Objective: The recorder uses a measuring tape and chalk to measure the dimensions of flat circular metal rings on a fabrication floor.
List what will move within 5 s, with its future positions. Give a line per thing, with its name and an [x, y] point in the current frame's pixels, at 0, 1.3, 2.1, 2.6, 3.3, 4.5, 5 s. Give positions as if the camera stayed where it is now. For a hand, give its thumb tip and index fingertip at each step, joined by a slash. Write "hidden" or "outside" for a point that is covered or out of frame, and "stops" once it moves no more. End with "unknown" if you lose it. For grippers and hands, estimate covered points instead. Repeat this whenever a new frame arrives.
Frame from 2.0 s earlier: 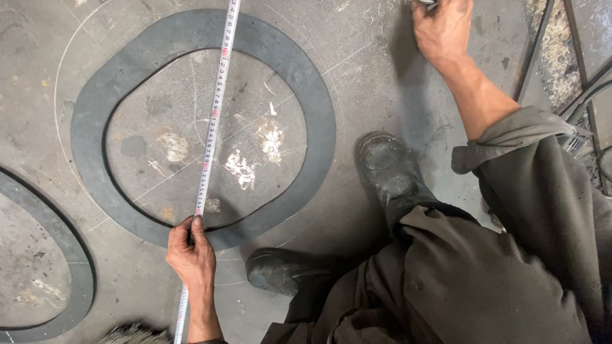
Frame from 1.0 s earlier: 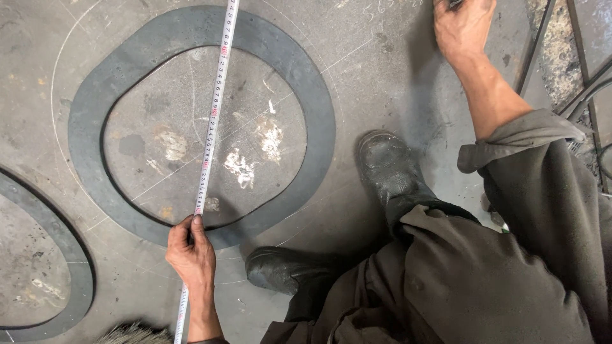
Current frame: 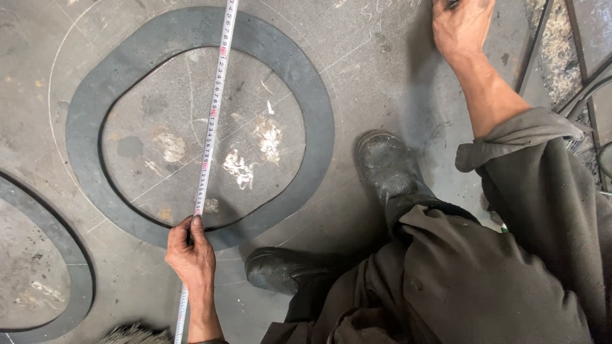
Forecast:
white measuring tape strip: [198, 212] [178, 198] [188, 176] [191, 174] stops
small white chalk piece: hidden [340, 115] [352, 113] [356, 109] [356, 90] hidden hidden
left hand: [198, 219]/[194, 218] [175, 204]/[169, 199] [184, 180]/[180, 176] [186, 179]/[182, 175] [186, 177]/[182, 175] [193, 179]/[190, 174] [193, 176]/[188, 173]
right hand: outside [335, 121]/[341, 113] [335, 115]/[338, 106] [337, 109]/[340, 100] [337, 89]/[337, 75] [343, 78]/[345, 71] [342, 73]/[348, 62]

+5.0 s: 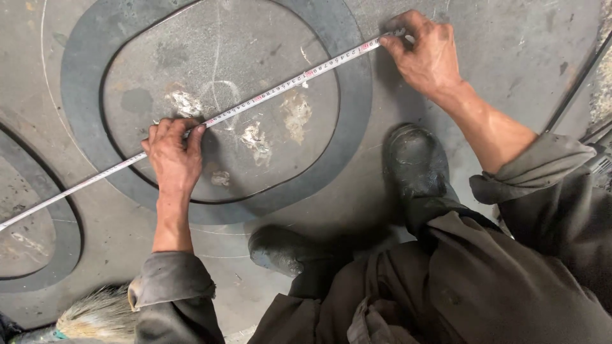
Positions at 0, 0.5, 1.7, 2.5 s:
white measuring tape strip: [207, 124] [208, 126] [195, 129] [198, 130]
left hand: [204, 128]/[198, 124] [206, 131]/[199, 128] [193, 135]/[183, 130] [197, 133]/[190, 128]

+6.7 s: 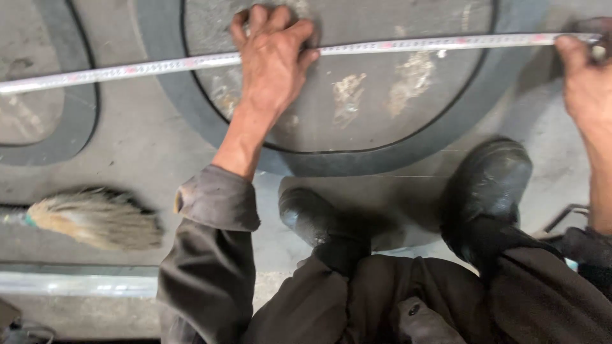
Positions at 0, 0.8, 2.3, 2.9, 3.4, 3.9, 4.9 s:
white measuring tape strip: [321, 51] [328, 48] [266, 45] stops
small white chalk piece: [598, 52] outside [355, 53] stops
left hand: [317, 55]/[310, 42] [321, 52]/[319, 37] [340, 41]/[337, 22] stops
right hand: [570, 56]/[584, 44] outside [355, 60]/[360, 61] [354, 59]/[360, 65] [355, 59]/[360, 67] [356, 59]/[357, 63] [355, 54]/[357, 58]

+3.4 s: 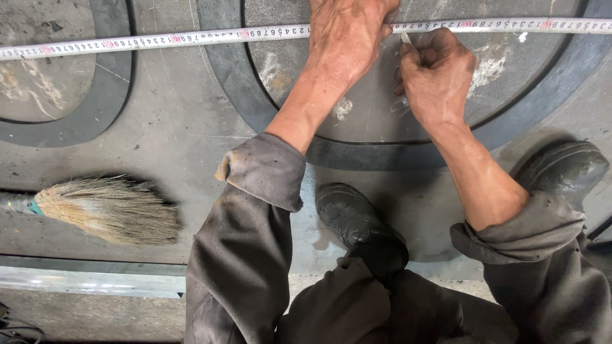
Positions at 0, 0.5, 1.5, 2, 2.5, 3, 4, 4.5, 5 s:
small white chalk piece: [405, 39] [404, 39] [405, 34] [405, 32] [428, 78] [427, 86] [406, 39] [405, 51] [407, 39]
left hand: [389, 28]/[394, 3] [388, 29]/[390, 6] [387, 26]/[392, 1] [386, 24]/[389, 4] [390, 31]/[387, 15] [391, 31]/[391, 14] [387, 28]/[390, 8] stops
right hand: [406, 45]/[411, 54] [408, 44]/[408, 49] [409, 39]/[410, 43] [413, 41]/[412, 37] [435, 78]/[438, 80] [430, 91]/[432, 90] [410, 44]/[412, 50] [415, 51]/[414, 51] [412, 42]/[415, 48]

